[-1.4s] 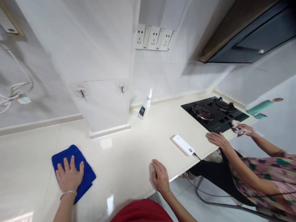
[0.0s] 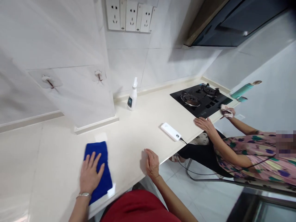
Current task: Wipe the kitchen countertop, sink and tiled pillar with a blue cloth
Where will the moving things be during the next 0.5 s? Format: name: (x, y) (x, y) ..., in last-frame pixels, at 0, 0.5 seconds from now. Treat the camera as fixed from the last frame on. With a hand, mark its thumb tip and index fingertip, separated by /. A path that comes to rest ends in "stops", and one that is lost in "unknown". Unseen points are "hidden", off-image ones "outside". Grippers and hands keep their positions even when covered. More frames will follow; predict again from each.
blue cloth: (98, 171) (94, 153)
left hand: (102, 164)/(99, 154) (100, 145)/(91, 140)

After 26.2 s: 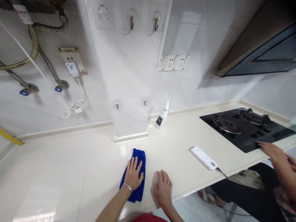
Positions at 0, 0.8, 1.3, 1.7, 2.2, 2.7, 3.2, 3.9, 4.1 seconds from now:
blue cloth: (135, 175) (98, 197) (88, 176) (131, 173) (150, 183) (147, 183) (155, 152) (145, 134) (145, 133)
left hand: (141, 173)/(142, 161) (103, 189)/(101, 179) (94, 167)/(84, 165) (136, 169)/(131, 159) (148, 182)/(153, 174) (113, 159)/(116, 155) (112, 160)/(116, 156) stops
right hand: (159, 184)/(158, 172) (159, 185)/(157, 173) (159, 185)/(157, 172) (160, 185)/(157, 172) (164, 183)/(162, 170) (148, 182)/(150, 170) (160, 151)/(163, 151) (142, 135)/(145, 132) (142, 137)/(144, 133)

